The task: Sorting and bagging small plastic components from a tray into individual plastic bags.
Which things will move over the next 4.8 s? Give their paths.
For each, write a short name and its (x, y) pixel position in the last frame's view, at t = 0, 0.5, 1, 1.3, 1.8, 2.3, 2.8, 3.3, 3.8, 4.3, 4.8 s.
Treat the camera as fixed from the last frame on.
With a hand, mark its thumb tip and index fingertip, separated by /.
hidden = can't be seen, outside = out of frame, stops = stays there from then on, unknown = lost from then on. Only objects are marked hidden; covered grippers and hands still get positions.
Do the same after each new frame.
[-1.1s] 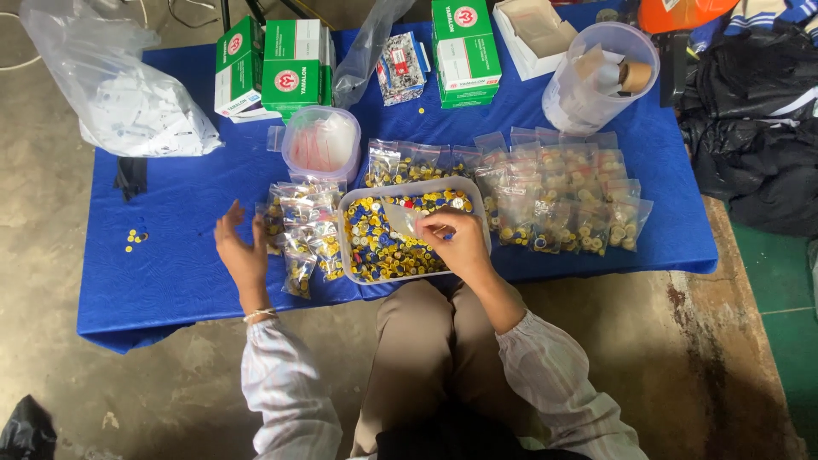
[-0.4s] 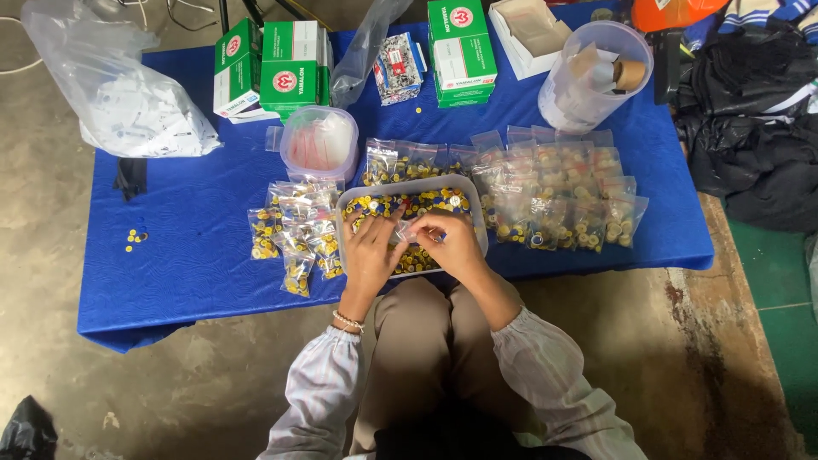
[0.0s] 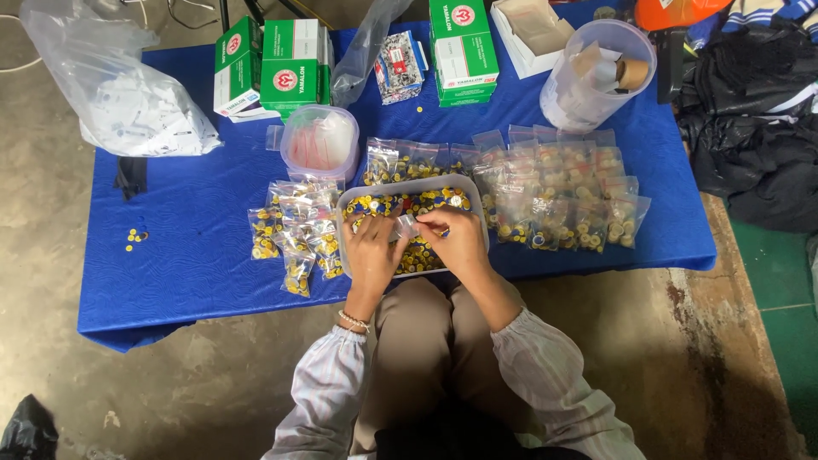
small clear zip bag: (406, 226) (407, 225) (355, 226) (350, 228) (368, 222) (387, 223) (391, 219) (364, 212) (359, 212) (384, 211) (390, 216)
handful of yellow and blue plastic buttons: hidden hidden hidden hidden (412, 231) (404, 197) (433, 193) hidden hidden hidden hidden
left hand: (409, 227)/(398, 222) (418, 230)/(399, 202) (373, 225)/(348, 201) (365, 230)/(337, 204) (383, 223)/(360, 197) (408, 221)/(388, 197) (408, 219)/(387, 194) (387, 218)/(366, 194) (379, 214)/(350, 183) (397, 218)/(375, 187) (400, 217)/(384, 190)
right hand: (420, 225)/(417, 218) (425, 222)/(411, 223) (414, 234)/(412, 234) (370, 271)/(367, 257) (410, 243)/(402, 229) (393, 205)/(387, 193) (414, 193)/(404, 185) (393, 226)/(380, 207) (389, 242)/(383, 234) (410, 211)/(407, 195) (391, 205)/(387, 194)

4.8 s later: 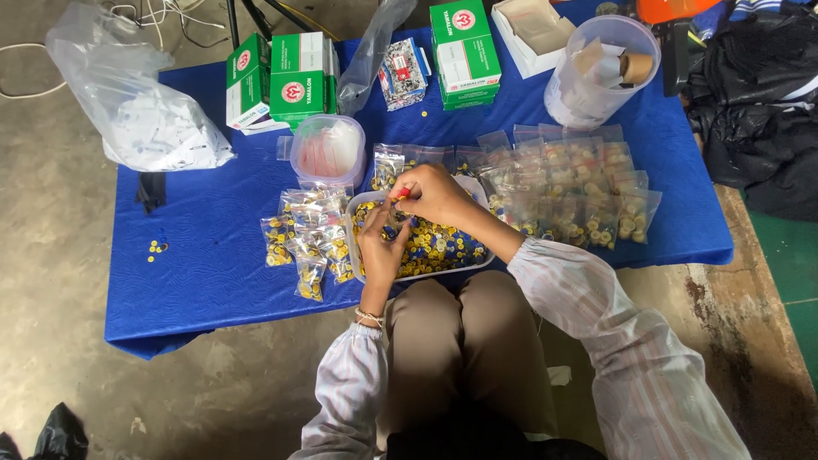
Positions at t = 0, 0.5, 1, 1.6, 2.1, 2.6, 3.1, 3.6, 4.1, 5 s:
small clear zip bag: (396, 220) (377, 212) (373, 215) (387, 222) (395, 223) (393, 223) (367, 225) (371, 227) (392, 229) (387, 232)
pinch of blue, white and yellow plastic buttons: hidden hidden (405, 251) (425, 211) (408, 199) hidden hidden hidden hidden hidden
pinch of blue plastic buttons: hidden hidden hidden hidden hidden hidden hidden (422, 251) (410, 207) hidden
left hand: (406, 220)/(389, 194) (394, 214)/(360, 186) (392, 219)/(358, 187) (403, 224)/(376, 192) (411, 223)/(382, 189) (410, 225)/(378, 190) (384, 228)/(349, 195) (389, 228)/(355, 196) (411, 231)/(383, 197) (407, 229)/(376, 196)
right hand: (396, 209)/(392, 198) (431, 209)/(430, 211) (399, 273)/(393, 255) (420, 224)/(416, 211) (399, 213)/(392, 200) (398, 204)/(388, 203) (423, 246)/(428, 251) (422, 268)/(412, 259) (406, 220)/(398, 209) (399, 237)/(401, 229)

